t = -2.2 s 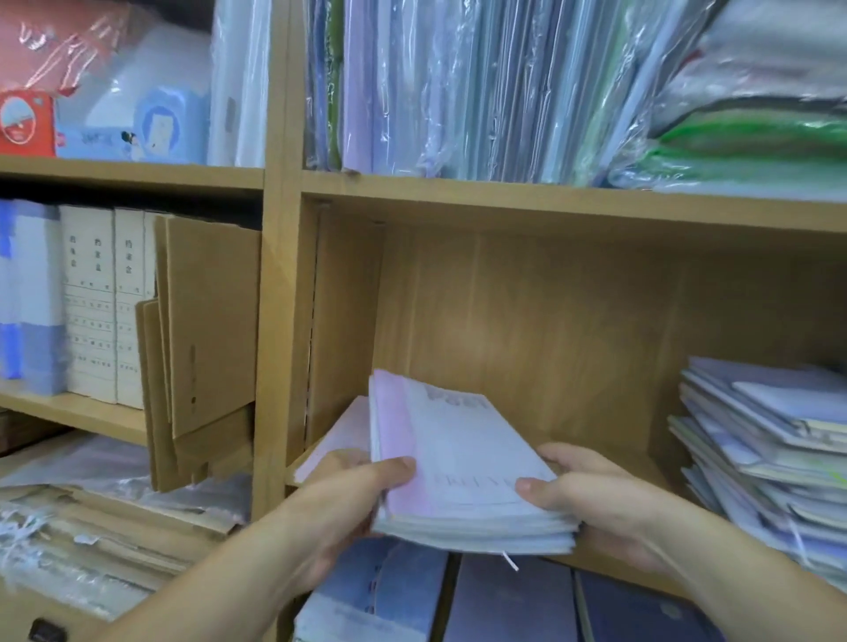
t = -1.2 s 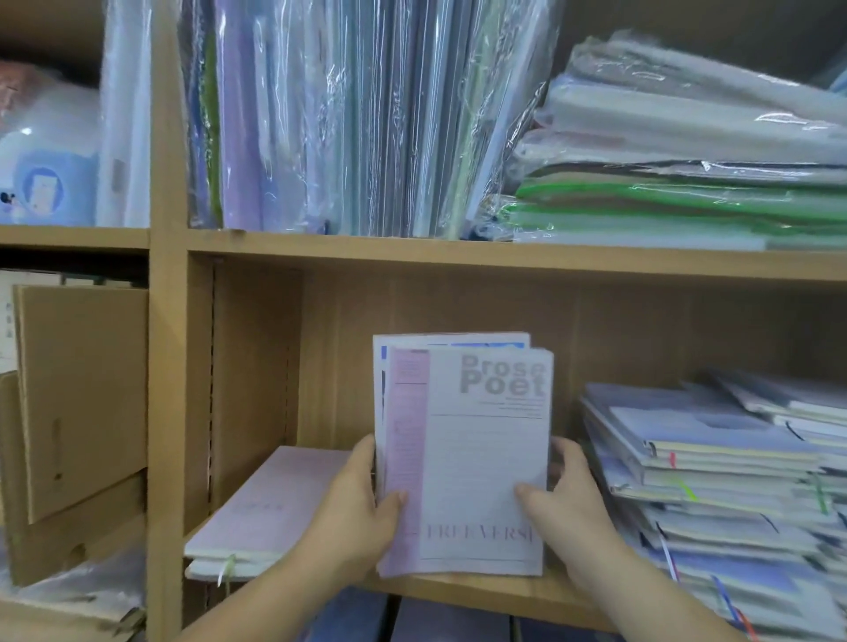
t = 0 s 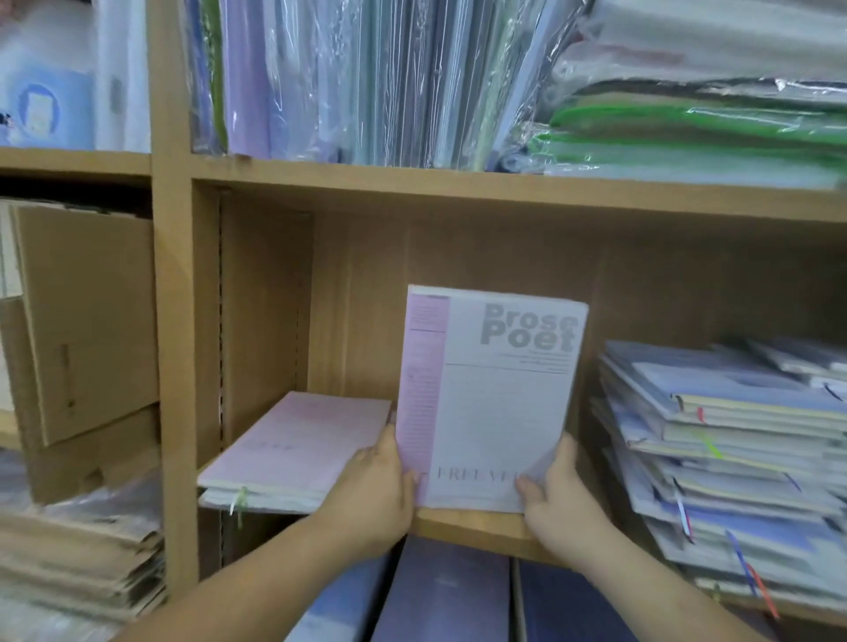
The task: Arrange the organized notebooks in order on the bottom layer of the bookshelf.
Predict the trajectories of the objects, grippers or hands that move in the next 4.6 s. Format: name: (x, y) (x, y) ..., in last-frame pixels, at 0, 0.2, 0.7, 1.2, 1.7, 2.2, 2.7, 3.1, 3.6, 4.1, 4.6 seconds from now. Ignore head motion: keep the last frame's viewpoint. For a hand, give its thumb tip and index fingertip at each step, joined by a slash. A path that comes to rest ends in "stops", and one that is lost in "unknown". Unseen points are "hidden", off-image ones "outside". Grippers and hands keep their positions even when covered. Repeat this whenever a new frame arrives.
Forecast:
white and pink Prose Poet notebook stack: (487, 397) (491, 397) (460, 568) outside (312, 593) (315, 568) (301, 581) (302, 573) stops
left hand: (413, 471)/(403, 411) (410, 471)/(408, 421) outside outside (236, 608)/(240, 621) (250, 572)/(248, 591) outside/(211, 622) outside/(230, 639) (239, 626)/(222, 639) (241, 622)/(231, 607) (236, 601)/(226, 613)
right hand: (523, 479)/(544, 433) (521, 486)/(541, 444) outside/(553, 591) outside (348, 633)/(350, 613) (348, 593)/(349, 586) outside outside outside (302, 640)/outside (310, 630)/outside

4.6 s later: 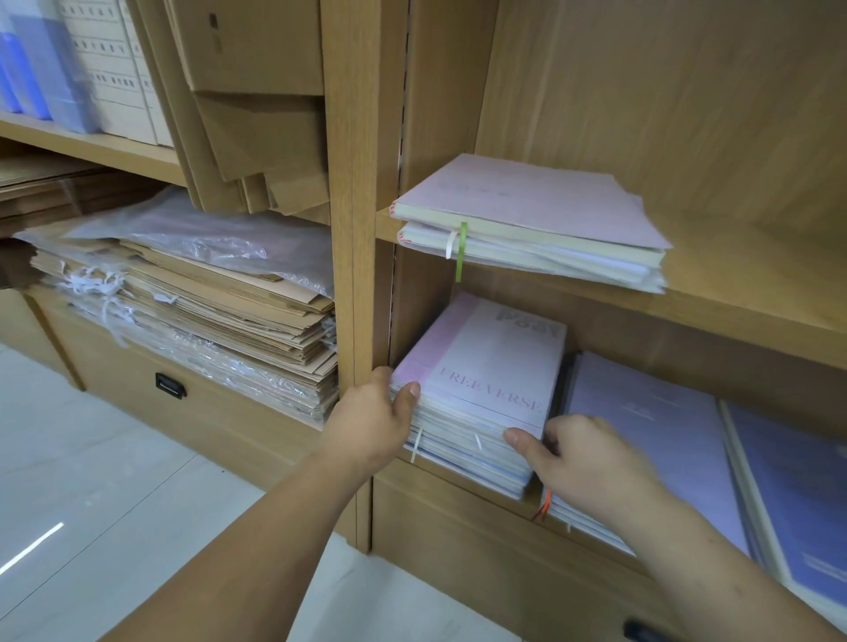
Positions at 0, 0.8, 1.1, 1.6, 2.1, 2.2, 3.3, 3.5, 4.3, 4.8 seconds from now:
pink notebook stack: (529, 217) (548, 190) (580, 226) (563, 429) outside outside outside outside (744, 521) (681, 429)
left hand: (412, 380)/(400, 390) (434, 167)/(425, 204) (523, 256)/(496, 266) (471, 494)/(481, 451) (706, 83)/outside (743, 70)/outside (685, 244)/(739, 170) (673, 334)/(684, 270) (617, 548)/(626, 557) (600, 417)/(585, 430)
right hand: (507, 424)/(556, 461) (666, 185)/(665, 236) (680, 230)/(689, 261) (758, 528)/(690, 392) outside outside outside outside outside/(817, 543) (761, 461)/(746, 433)

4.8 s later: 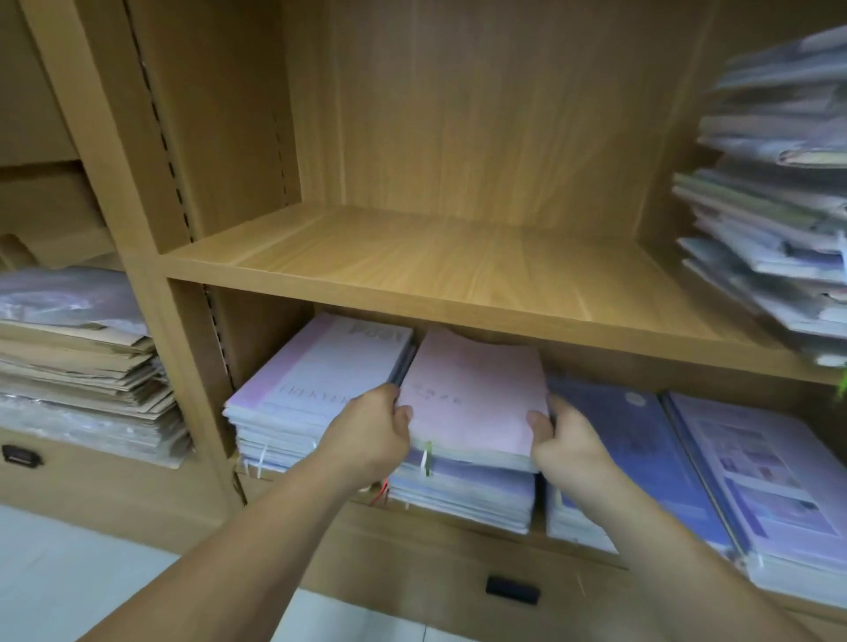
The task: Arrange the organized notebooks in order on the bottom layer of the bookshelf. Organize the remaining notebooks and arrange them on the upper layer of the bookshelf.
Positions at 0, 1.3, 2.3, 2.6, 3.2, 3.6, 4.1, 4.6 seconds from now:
small blue landscape-cover notebook stack: (790, 64) (790, 64) (790, 64) (790, 64) (790, 64) (790, 64) (790, 64) outside
left hand: (404, 402)/(394, 416) (414, 468)/(399, 468) (411, 460)/(387, 460) (416, 466)/(384, 466) (407, 460)/(380, 465) (538, 516)/(524, 515) outside outside
right hand: (534, 414)/(531, 394) (485, 495)/(530, 493) (490, 503)/(540, 496) (491, 501)/(539, 500) (520, 497)/(560, 508) (616, 497)/(689, 531) outside outside

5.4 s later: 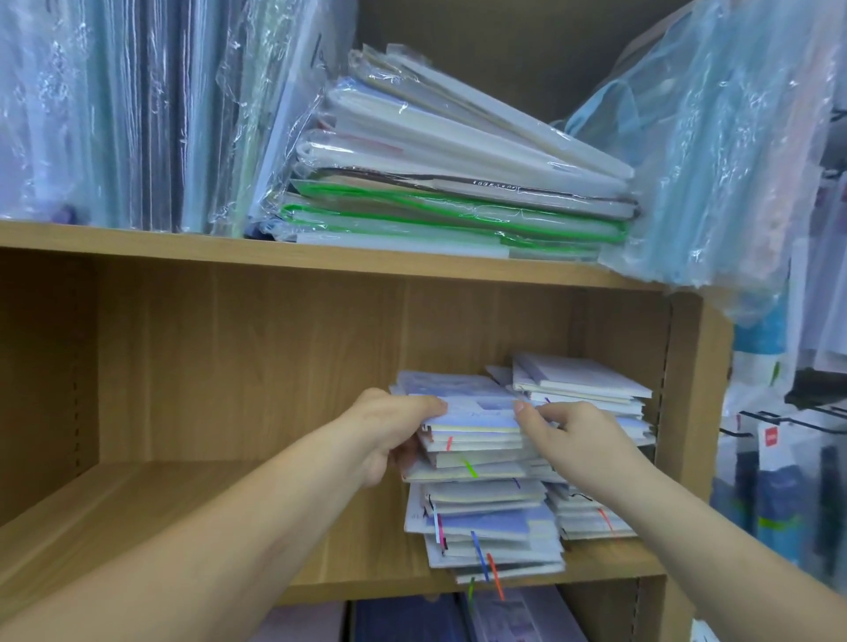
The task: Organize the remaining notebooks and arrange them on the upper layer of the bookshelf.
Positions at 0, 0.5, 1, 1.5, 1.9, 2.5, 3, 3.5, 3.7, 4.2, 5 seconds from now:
small blue landscape-cover notebook stack: (463, 408) (417, 405) (210, 454) (225, 460) (219, 464) (106, 522) (78, 524) (61, 521) stops
small white notebook stack with green ribbon: (476, 465) (476, 465) (476, 465) (476, 465) (476, 465) (476, 465) (476, 465) (476, 465) (476, 465) (476, 465) (446, 418)
left hand: (448, 406)/(432, 420) (375, 413)/(390, 410) (107, 508)/(117, 428) (141, 504)/(143, 467) (132, 538)/(141, 481) outside outside outside outside (367, 452)/(352, 484) (430, 432)/(426, 432)
right hand: (522, 400)/(542, 448) (477, 393)/(490, 429) (227, 505)/(241, 427) (233, 509)/(257, 454) (234, 520)/(254, 481) (130, 516)/(125, 544) (10, 632)/(64, 576) (4, 612)/(66, 577) (58, 591)/(115, 573) (440, 414)/(464, 434) (501, 416)/(511, 431)

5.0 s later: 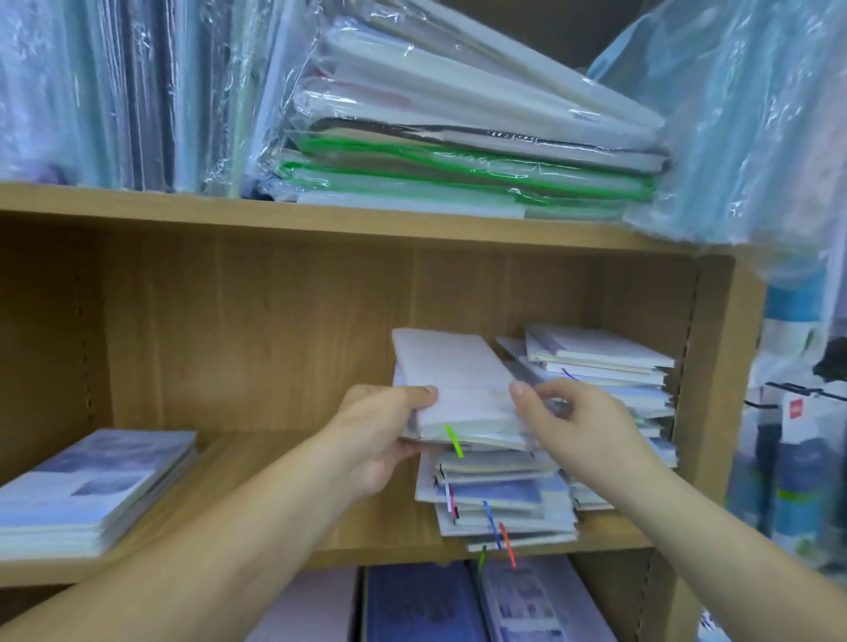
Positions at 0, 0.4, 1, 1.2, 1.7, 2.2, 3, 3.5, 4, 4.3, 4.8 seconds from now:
small white notebook stack with green ribbon: (457, 388) (327, 405) (298, 445) (295, 441) (257, 469) (219, 509) (214, 492) (206, 496) (211, 506) stops
small gray notebook stack with purple ribbon: (492, 465) (492, 465) (492, 465) (492, 465) (492, 465) (492, 465) (492, 465) (492, 465) (492, 465) (478, 414) (487, 417)
left hand: (440, 401)/(436, 401) (259, 455)/(244, 434) (215, 521)/(221, 467) (219, 520)/(223, 467) (184, 500)/(186, 522) (160, 567)/(104, 582) (157, 541)/(129, 560) (133, 541)/(123, 533) (406, 443)/(398, 468) (454, 411)/(441, 440) (506, 399)/(464, 402)
right hand: (515, 384)/(525, 401) (338, 461)/(347, 426) (308, 526)/(311, 480) (315, 516)/(321, 462) (293, 497)/(276, 497) (215, 596)/(234, 560) (214, 553)/(252, 540) (227, 552)/(257, 544) (456, 427)/(474, 426) (500, 444)/(501, 417) (524, 431)/(509, 416)

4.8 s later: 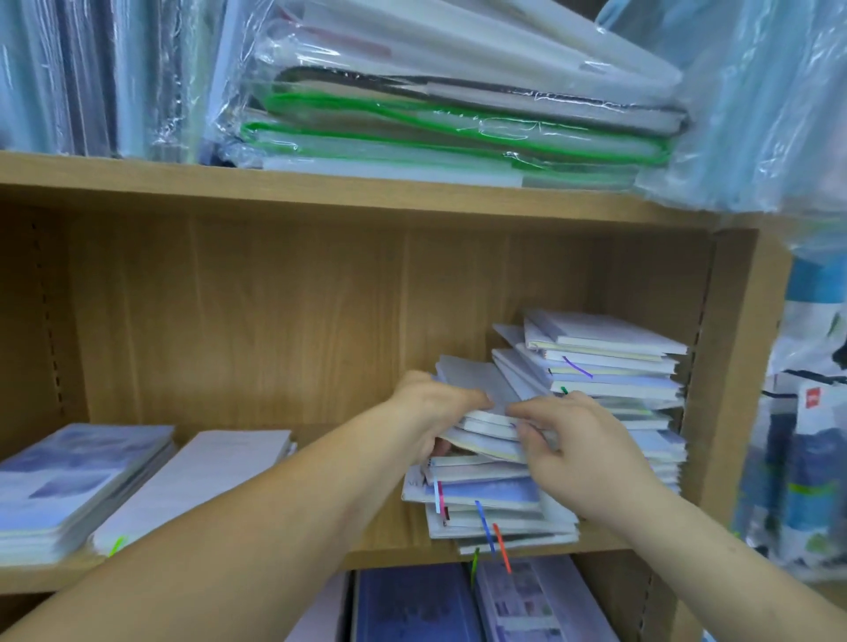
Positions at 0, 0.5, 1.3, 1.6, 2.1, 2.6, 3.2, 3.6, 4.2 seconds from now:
small gray notebook stack with purple ribbon: (479, 410) (440, 448) (206, 403) (214, 420) (209, 416) (236, 407) (320, 519) (318, 512) (325, 488)
left hand: (501, 391)/(456, 393) (420, 459)/(417, 451) (146, 461)/(132, 420) (153, 489)/(141, 410) (165, 492)/(126, 416) (191, 472)/(201, 424) (289, 523)/(279, 563) (275, 570)/(220, 587) (284, 541)/(252, 543)
right hand: (521, 426)/(504, 409) (486, 450)/(501, 439) (249, 466)/(258, 400) (249, 481)/(265, 427) (252, 478)/(258, 415) (284, 449)/(287, 413) (343, 586)/(353, 558) (364, 572)/(375, 577) (365, 542)/(392, 550)

